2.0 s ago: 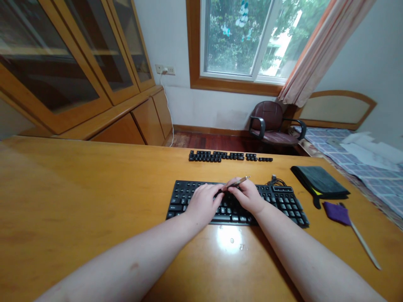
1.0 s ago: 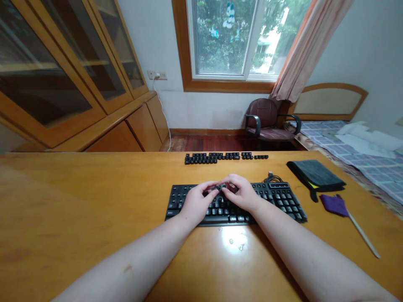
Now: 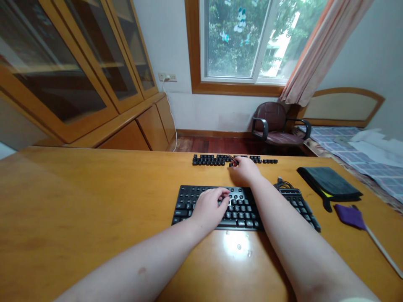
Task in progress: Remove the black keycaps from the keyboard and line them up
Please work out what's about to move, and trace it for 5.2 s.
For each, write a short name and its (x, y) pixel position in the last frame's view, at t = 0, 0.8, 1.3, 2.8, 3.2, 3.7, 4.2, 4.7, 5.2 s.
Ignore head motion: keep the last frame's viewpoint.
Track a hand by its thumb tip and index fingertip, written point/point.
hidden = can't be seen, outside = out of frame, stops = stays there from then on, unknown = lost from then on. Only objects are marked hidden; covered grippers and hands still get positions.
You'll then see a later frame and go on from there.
metal keycap puller: (235, 161) (233, 161) (232, 161) (247, 156) (238, 183) (234, 181) (231, 197) (233, 194) (233, 187)
left hand: (227, 198)/(231, 194) (226, 197)/(231, 195) (227, 197)/(231, 195) (231, 206)/(228, 190) (229, 208)/(229, 193) (226, 207)/(229, 196) (226, 205)/(229, 200) stops
right hand: (233, 166)/(233, 164) (231, 164)/(231, 164) (230, 165)/(228, 167) (240, 158)/(233, 162) (234, 181)/(235, 187) (228, 187)/(229, 190) (225, 205)/(227, 202) (226, 200)/(228, 200) (227, 192)/(230, 196)

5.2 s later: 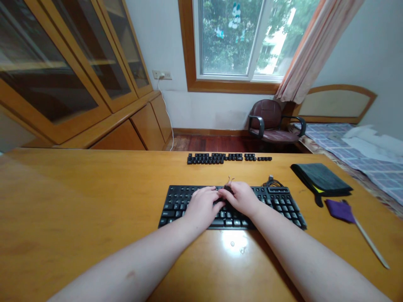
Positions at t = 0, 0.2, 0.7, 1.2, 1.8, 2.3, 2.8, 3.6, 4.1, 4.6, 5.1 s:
metal keycap puller: (227, 186) (228, 185) (228, 184) (228, 184) (232, 183) (230, 186) (235, 177) (234, 178) (237, 179) (237, 177) (228, 182)
black keycap: hidden hidden hidden hidden hidden hidden (226, 197) (228, 200) (226, 198) (222, 194) (219, 190)
left hand: (223, 204)/(225, 197) (222, 203)/(224, 198) (222, 203)/(224, 199) (222, 203)/(224, 198) (220, 199)/(223, 192) (218, 197)/(222, 191) (223, 199)/(223, 194) (224, 200)/(229, 197) (221, 198)/(227, 195) (216, 194)/(221, 190) (214, 192)/(218, 186)
right hand: (221, 191)/(224, 195) (221, 190)/(224, 195) (221, 189)/(225, 195) (221, 188)/(226, 195) (224, 187)/(223, 191) (222, 190)/(219, 194) (228, 178)/(228, 186) (232, 177)/(229, 185) (233, 182)/(229, 188) (232, 177)/(230, 184) (221, 192)/(217, 188)

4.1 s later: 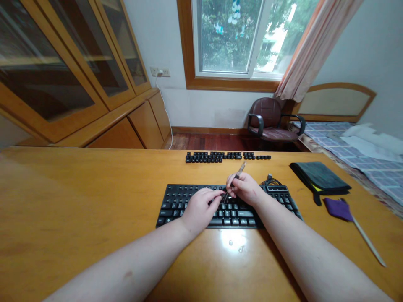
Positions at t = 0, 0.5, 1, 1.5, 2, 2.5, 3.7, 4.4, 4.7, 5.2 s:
metal keycap puller: (236, 178) (236, 176) (227, 181) (232, 182) (239, 175) (232, 153) (229, 159) stops
black keycap: (225, 197) (220, 193) (218, 189) (217, 191) (223, 179) (229, 158) (226, 162) stops
left hand: (219, 197)/(226, 194) (214, 193)/(219, 189) (213, 191)/(216, 185) (211, 191)/(213, 182) (214, 194)/(217, 184) (215, 195)/(220, 188) stops
right hand: (232, 181)/(228, 187) (231, 176)/(229, 182) (220, 191)/(215, 187) (220, 193)/(217, 188) (223, 183)/(224, 177) (230, 161)/(230, 158) (228, 162)/(225, 160) stops

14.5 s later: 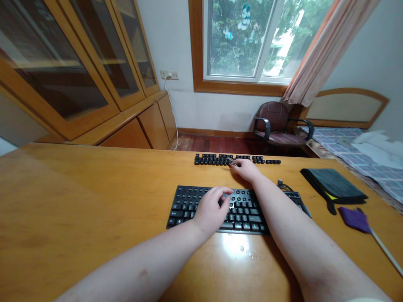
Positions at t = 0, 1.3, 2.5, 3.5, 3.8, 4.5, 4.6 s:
metal keycap puller: (235, 164) (239, 162) hidden (234, 192) (235, 201) (243, 191) (245, 187)
black keyboard: (240, 210) (240, 210) (239, 211) (234, 214) stops
left hand: (227, 199)/(232, 194) (226, 199)/(232, 194) (238, 214)/(238, 197) (236, 214)/(230, 203) (236, 211)/(227, 208) (234, 212)/(231, 208) (234, 210)/(232, 203)

